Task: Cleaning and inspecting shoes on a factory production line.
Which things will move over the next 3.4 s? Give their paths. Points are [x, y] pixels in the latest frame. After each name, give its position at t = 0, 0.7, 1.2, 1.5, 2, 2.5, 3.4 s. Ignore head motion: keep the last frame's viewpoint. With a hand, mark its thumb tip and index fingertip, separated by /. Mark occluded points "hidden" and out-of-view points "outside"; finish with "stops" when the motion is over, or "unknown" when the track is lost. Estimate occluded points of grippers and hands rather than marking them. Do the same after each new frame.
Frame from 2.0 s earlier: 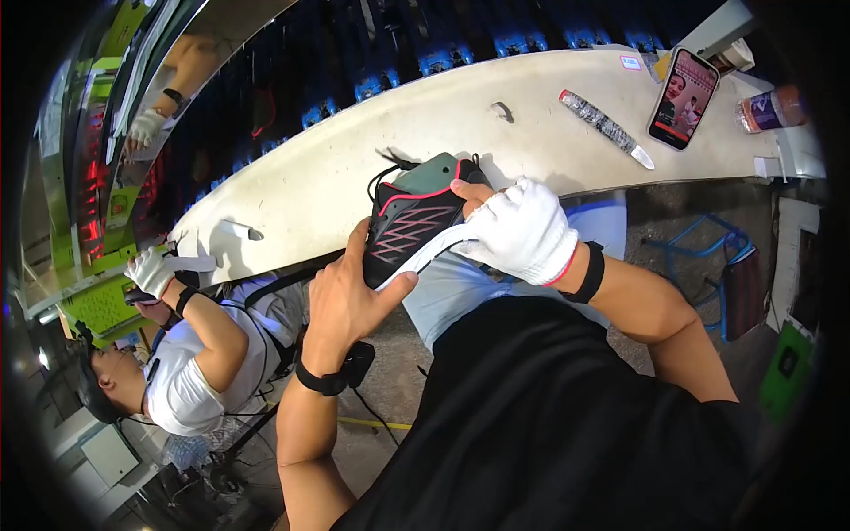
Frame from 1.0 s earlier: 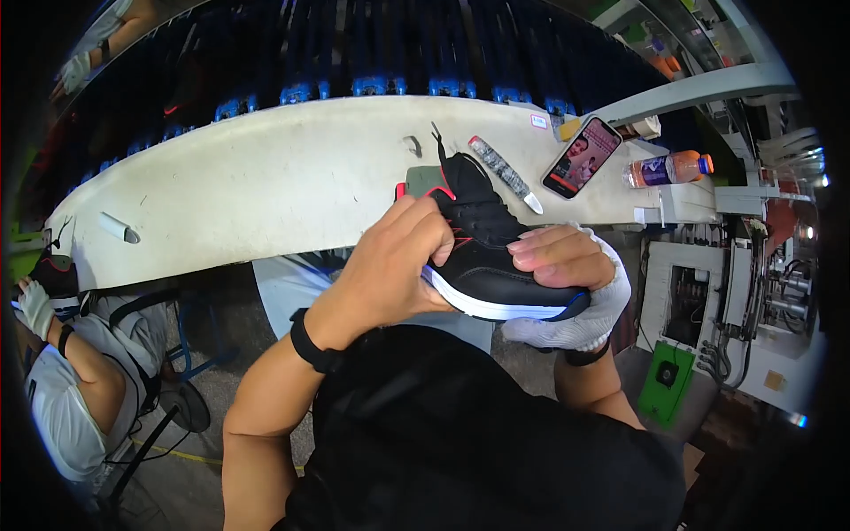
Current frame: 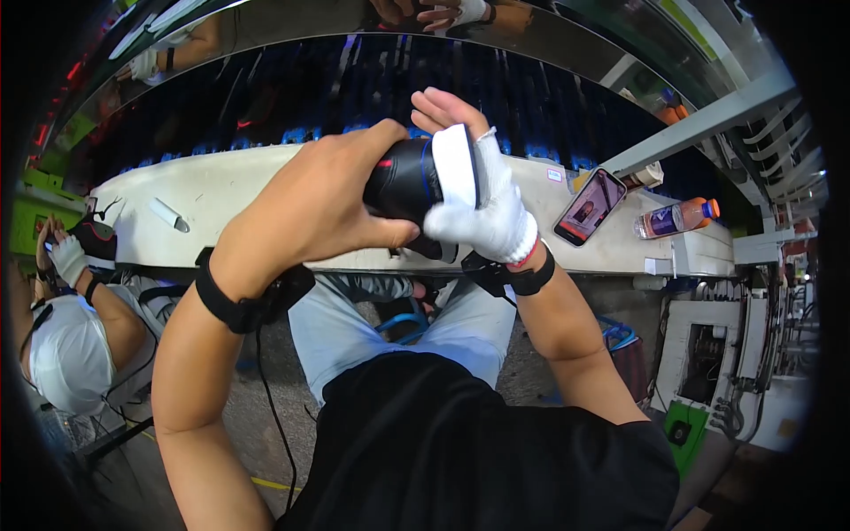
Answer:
black and red sneaker with white sole: [414, 183] [486, 183] [546, 240] [543, 260] [568, 235] [448, 264] [366, 272]
left hand: [400, 231]/[399, 146] [448, 221]/[445, 152] [491, 254]/[503, 203] [491, 259]/[503, 211] [526, 265]/[539, 209] [432, 363]/[481, 229] [361, 331]/[325, 245]
right hand: [416, 224]/[434, 97] [543, 183]/[501, 112] [567, 229]/[575, 215] [550, 250]/[560, 237] [621, 230]/[581, 183] [456, 278]/[483, 251] [467, 213]/[437, 201]

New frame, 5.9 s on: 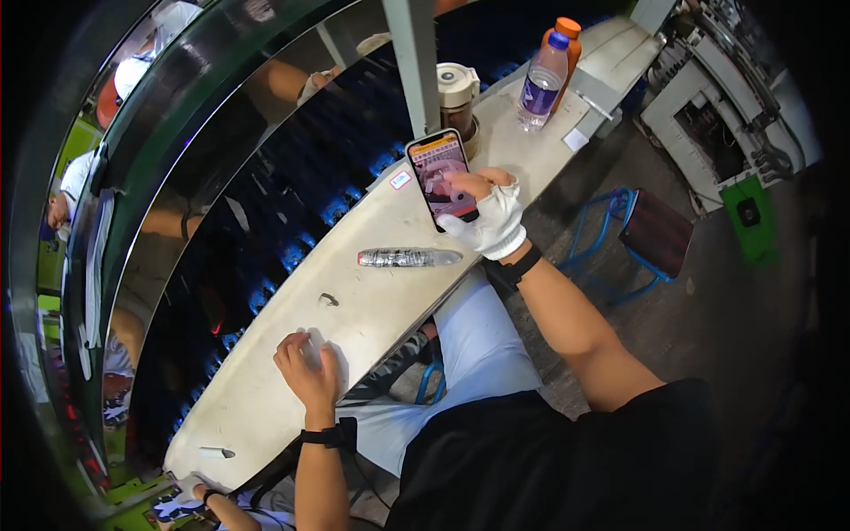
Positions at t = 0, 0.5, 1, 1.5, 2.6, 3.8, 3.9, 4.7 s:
black and red sneaker upper: hidden [213, 258] [232, 286] [340, 347] [324, 367] [325, 387] [323, 386] [307, 406]
white shoe sole: hidden hidden hidden [97, 280] [332, 384] [340, 438] [336, 438] [322, 433]
left hand: [319, 348]/[304, 338] [229, 276]/[193, 275] [247, 296]/[221, 267] [397, 395]/[402, 371] [349, 403]/[325, 391] [359, 447]/[325, 445] [342, 448]/[318, 448] [320, 460]/[278, 429]
right hand: [441, 220]/[454, 182] [466, 182]/[497, 158] [475, 167]/[498, 149] [246, 221]/[228, 208] [458, 366]/[416, 315] [385, 426]/[376, 401] [375, 425]/[374, 399] [370, 394]/[364, 373]

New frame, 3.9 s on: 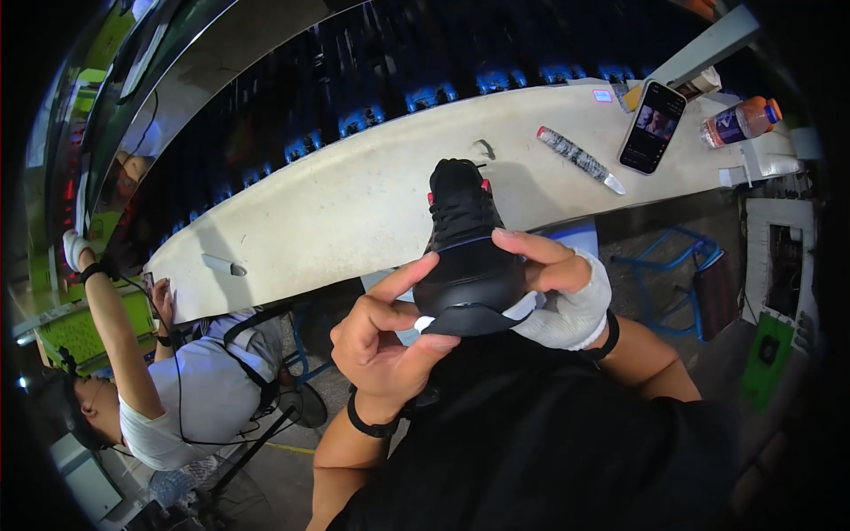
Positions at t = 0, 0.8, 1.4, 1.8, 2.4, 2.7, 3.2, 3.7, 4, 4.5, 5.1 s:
black and red sneaker upper: [467, 242] [394, 258] [444, 263] [535, 229] [530, 246] [525, 256] [486, 320] [477, 324] [388, 264] [383, 204] [504, 179]
white shoe sole: [475, 319] [409, 301] [479, 318] [553, 297] [539, 323] [528, 335] [506, 390] [496, 394] [436, 274] [460, 189] [522, 172]
left hand: [461, 335]/[409, 321] [382, 335]/[344, 273] [422, 351]/[425, 275] [534, 285]/[508, 271] [526, 302]/[491, 281] [437, 259]/[433, 224] [384, 300]/[361, 267] [356, 337]/[358, 338] [430, 306]/[385, 211] [403, 253]/[356, 153] [487, 211]/[451, 135]
right hand: [496, 319]/[529, 288] [464, 277]/[475, 251] [499, 267]/[504, 213] [564, 340]/[601, 227] [570, 360]/[594, 279] [608, 302]/[607, 273] [623, 288]/[602, 312] [603, 209]/[558, 187] [502, 247]/[494, 138] [530, 126]/[482, 63] [578, 115]/[484, 52]

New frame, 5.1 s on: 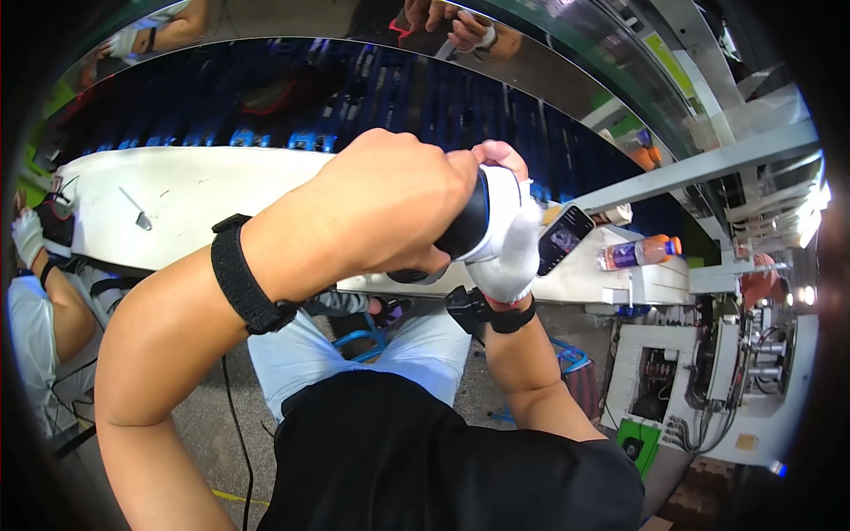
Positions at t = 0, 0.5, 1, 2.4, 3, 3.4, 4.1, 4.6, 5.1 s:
black and red sneaker upper: [458, 226] [477, 284] [337, 285] [783, 159] [596, 12] hidden hidden hidden hidden
white shoe sole: [498, 212] [513, 282] [321, 344] [750, 131] hidden hidden hidden hidden hidden
black and red sneaker upper: hidden hidden hidden hidden hidden [316, 88] [343, 221] [309, 218] [458, 270]
left hand: [429, 248]/[433, 182] [426, 274]/[478, 228] [332, 381]/[315, 262] [371, 360]/[368, 318] [336, 150]/[347, 109] [320, 108]/[315, 72] [314, 219]/[320, 179] [395, 223]/[405, 188] [443, 303]/[481, 270]
right hand: [537, 196]/[481, 139] [474, 298]/[513, 220] [361, 332]/[375, 314] [778, 230]/[783, 272] [577, 28]/[591, 32] [594, 25]/[599, 33] [585, 25]/[597, 35] outside outside

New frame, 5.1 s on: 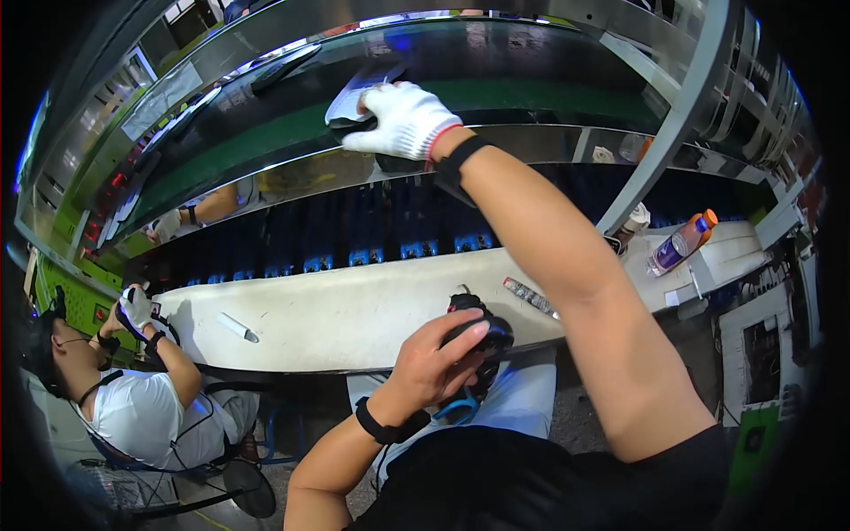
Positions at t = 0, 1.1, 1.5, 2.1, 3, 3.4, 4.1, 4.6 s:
black and red sneaker upper: [478, 332] [462, 344] [457, 343] [403, 357] [486, 344] [482, 344] [474, 358] [398, 343]
white shoe sole: [359, 98] [464, 379] [455, 374] [406, 381] [487, 372] [477, 389] [454, 393] [406, 346]
left hand: [480, 361]/[489, 327] [465, 404]/[431, 384] [452, 396]/[416, 384] [402, 420]/[374, 346] [488, 391]/[470, 370] [489, 404]/[471, 396] [395, 362]/[401, 335] [388, 376]/[399, 310]
right hand: [352, 140]/[367, 108] [480, 402]/[506, 371] [482, 389]/[507, 373] [441, 397]/[457, 380] [492, 436]/[521, 348] [504, 421]/[527, 344] [566, 370]/[562, 347] [450, 398]/[421, 282]

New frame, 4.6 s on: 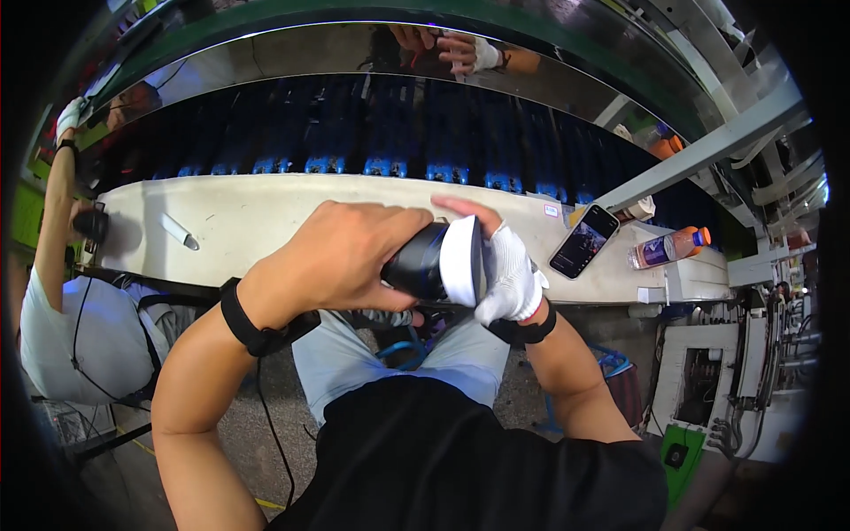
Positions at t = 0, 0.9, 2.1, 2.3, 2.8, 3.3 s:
black and red sneaker upper: [416, 262] [488, 225] [401, 266] [387, 274] [534, 286] [551, 305]
white shoe sole: [462, 262] [534, 206] [379, 310] [369, 325] [527, 338] [535, 352]
left hand: [393, 298]/[424, 225] [488, 235]/[471, 175] [377, 331]/[391, 247] [369, 333]/[377, 262] [504, 338]/[488, 237] [537, 271]/[543, 251]
right hand: [474, 331]/[449, 201] [540, 197]/[535, 145] [417, 314]/[434, 299] [403, 309]/[421, 232] [516, 390]/[578, 271] [531, 367]/[599, 313]

